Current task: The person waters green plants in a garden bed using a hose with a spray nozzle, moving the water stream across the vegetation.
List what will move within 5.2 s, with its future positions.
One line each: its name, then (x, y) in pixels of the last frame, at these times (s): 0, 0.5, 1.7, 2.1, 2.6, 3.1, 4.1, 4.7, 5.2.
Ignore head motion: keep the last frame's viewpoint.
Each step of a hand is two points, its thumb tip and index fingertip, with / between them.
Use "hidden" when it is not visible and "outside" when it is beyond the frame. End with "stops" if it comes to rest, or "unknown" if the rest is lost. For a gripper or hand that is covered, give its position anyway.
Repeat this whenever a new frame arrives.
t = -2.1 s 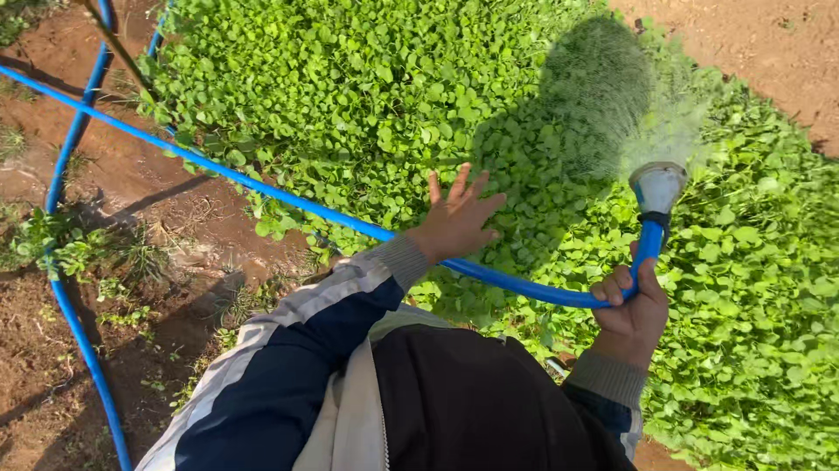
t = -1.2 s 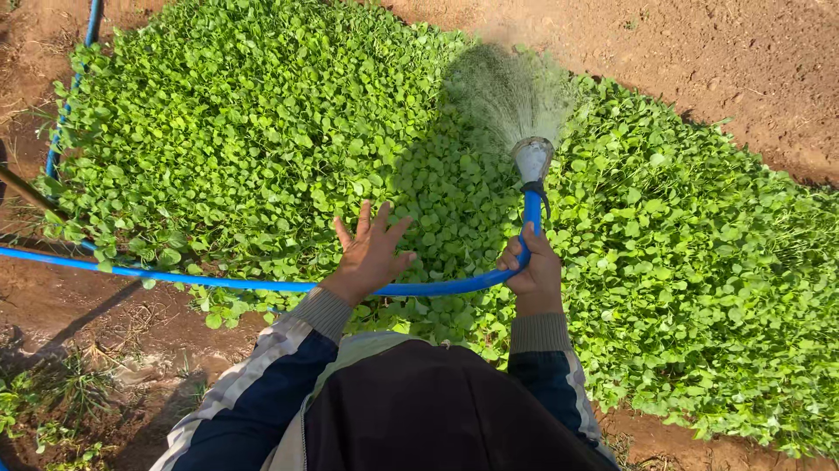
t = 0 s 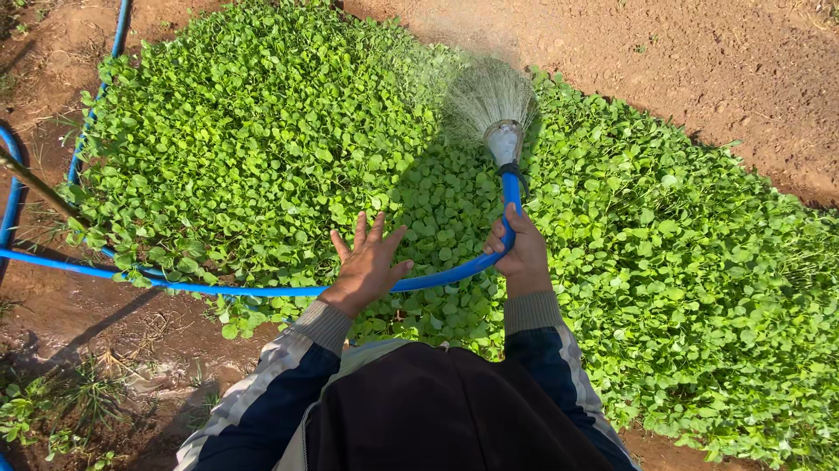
blue hose with metal spray nozzle: (511, 188) (527, 198) (577, 237) (592, 249) (591, 253) (591, 250) (570, 243) (566, 237) (544, 224)
left hand: (410, 266)/(403, 227) (417, 267)/(409, 227) (453, 271)/(454, 231) (466, 274)/(469, 235) (469, 275)/(475, 238) (468, 278)/(473, 240) (465, 280)/(469, 241) (463, 279)/(468, 239) (456, 277)/(458, 237)
right hand: (514, 203)/(504, 199) (525, 210)/(522, 214) (564, 246)/(563, 248) (579, 255)/(576, 260) (577, 262)/(574, 262) (577, 258)/(574, 261) (563, 257)/(561, 256) (561, 249)/(556, 251) (542, 238)/(537, 241)

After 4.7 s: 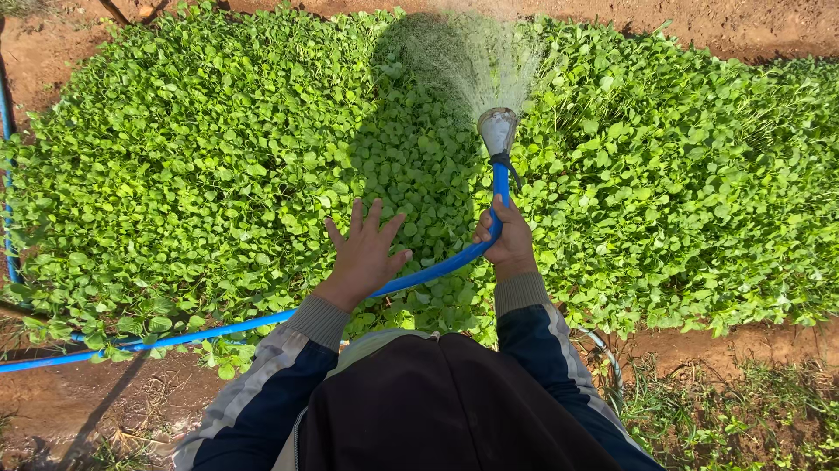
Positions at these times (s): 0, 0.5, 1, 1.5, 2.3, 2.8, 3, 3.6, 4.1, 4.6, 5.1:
blue hose with metal spray nozzle: (501, 181) (475, 175) (445, 169) (456, 170) (467, 189) (483, 213) (492, 214) (493, 216) (499, 210) (518, 215) (512, 214)
left hand: (409, 256)/(401, 215) (401, 257)/(391, 216) (389, 256)/(377, 216) (386, 257)/(373, 217) (392, 265)/(381, 224) (396, 271)/(389, 231) (400, 271)/(394, 231) (400, 270)/(396, 230) (401, 270)/(397, 230) (410, 271)/(407, 230) (412, 273)/(409, 232)
right hand: (499, 194)/(497, 197) (476, 190)/(474, 194) (450, 185)/(446, 188) (456, 184)/(455, 190) (467, 203)/(465, 206) (480, 226)/(478, 230) (488, 229)/(486, 231) (485, 232)/(485, 234) (487, 228)/(489, 229) (503, 230)/(505, 232) (498, 231)/(500, 232)

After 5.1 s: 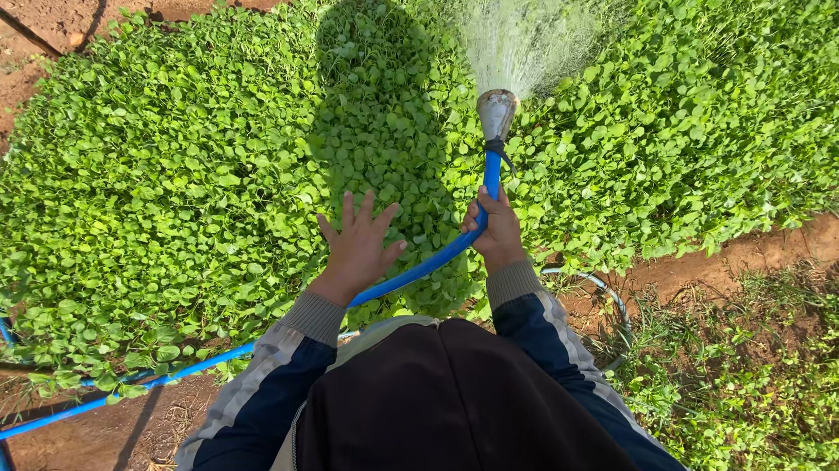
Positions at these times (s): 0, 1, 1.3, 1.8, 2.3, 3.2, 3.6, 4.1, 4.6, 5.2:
blue hose with metal spray nozzle: (492, 169) (408, 171) (375, 176) (372, 230) (390, 276) (405, 342) (414, 352) (390, 363) (301, 352) (413, 364)
left hand: (403, 246)/(393, 207) (364, 260)/(345, 221) (347, 261)/(327, 224) (335, 277)/(316, 244) (342, 310)/(321, 277) (339, 369)/(321, 332) (335, 369)/(326, 329) (319, 371)/(318, 329) (234, 372)/(220, 332) (271, 366)/(267, 325)
right hand: (481, 189)/(484, 189) (412, 186)/(413, 191) (386, 181)/(382, 187) (384, 236)/(376, 244) (397, 285)/(400, 293) (410, 355)/(410, 361) (410, 366)/(409, 369) (384, 382)/(386, 378) (302, 375)/(306, 369) (406, 375)/(406, 378)

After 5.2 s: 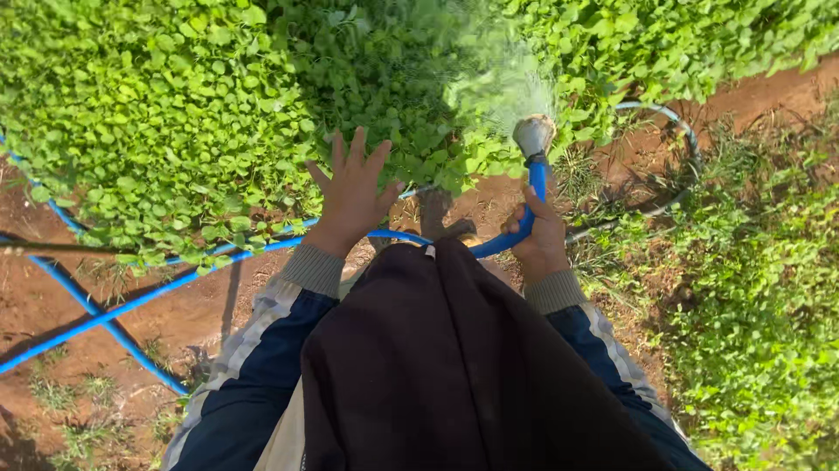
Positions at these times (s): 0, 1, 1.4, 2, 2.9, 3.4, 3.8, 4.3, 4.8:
blue hose with metal spray nozzle: (537, 178) (630, 365) (656, 381) (686, 326) (733, 400) (726, 462) outside outside (677, 451)
left hand: (402, 185)/(386, 144) (654, 265)/(680, 240) (678, 279)/(710, 260) (751, 225)/(780, 207) (783, 258)/(815, 253) (779, 353)/(806, 347) (762, 422)/(788, 407) (732, 430)/(757, 408) (728, 401)/(754, 377)
right hand: (532, 189)/(528, 193) (618, 354)/(614, 356) (643, 371)/(638, 370) (674, 319)/(666, 321) (725, 388)/(714, 385) (716, 454)/(708, 452) outside outside (669, 452)/(661, 456)

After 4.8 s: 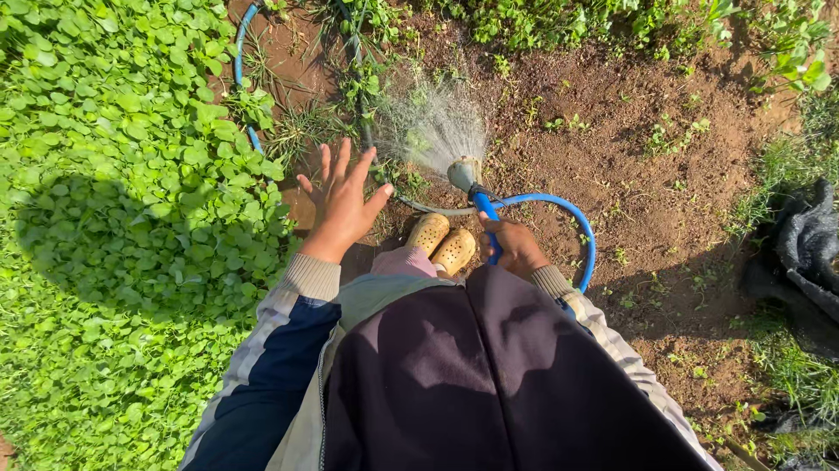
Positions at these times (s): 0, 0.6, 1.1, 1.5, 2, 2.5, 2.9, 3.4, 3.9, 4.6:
blue hose with metal spray nozzle: (485, 205) (447, 196) (458, 166) (483, 152) (556, 156) (624, 188) (695, 197) (722, 225) (746, 231) (783, 192)
left hand: (389, 190)/(372, 151) (344, 186)/(321, 153) (346, 174)/(323, 137) (361, 159)/(339, 115) (414, 128)/(405, 78) (508, 127)/(508, 75) (615, 147)/(619, 98) (698, 176)/(699, 127) (715, 189)/(721, 140) (705, 144)/(710, 90)
right hand: (482, 216)/(484, 225) (446, 206)/(452, 215) (452, 183)/(455, 189) (473, 168)/(476, 174) (540, 170)/(540, 177) (611, 193)/(608, 197) (682, 203)/(676, 208) (715, 226)/(711, 234) (737, 236)/(731, 244) (765, 201)/(757, 209)

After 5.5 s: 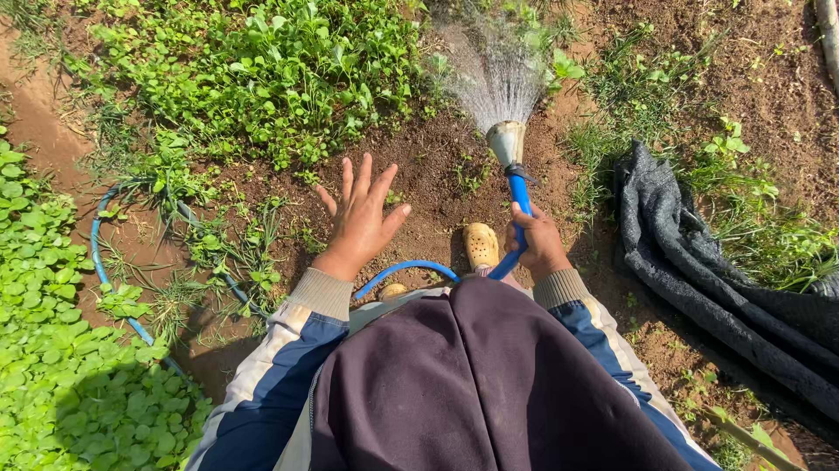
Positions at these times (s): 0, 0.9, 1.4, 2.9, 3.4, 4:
blue hose with metal spray nozzle: (519, 191) (586, 160) (601, 167) (547, 155) (506, 150) (446, 165)
left hand: (410, 209)/(393, 165) (498, 173)/(480, 134) (508, 173)/(487, 137) (484, 191)/(458, 159) (433, 218)/(399, 193) (369, 255)/(333, 235)
right hand: (514, 204)/(516, 211) (583, 167)/(582, 179) (594, 174)/(591, 179) (552, 170)/(553, 173) (515, 165)/(512, 165) (456, 181)/(455, 183)

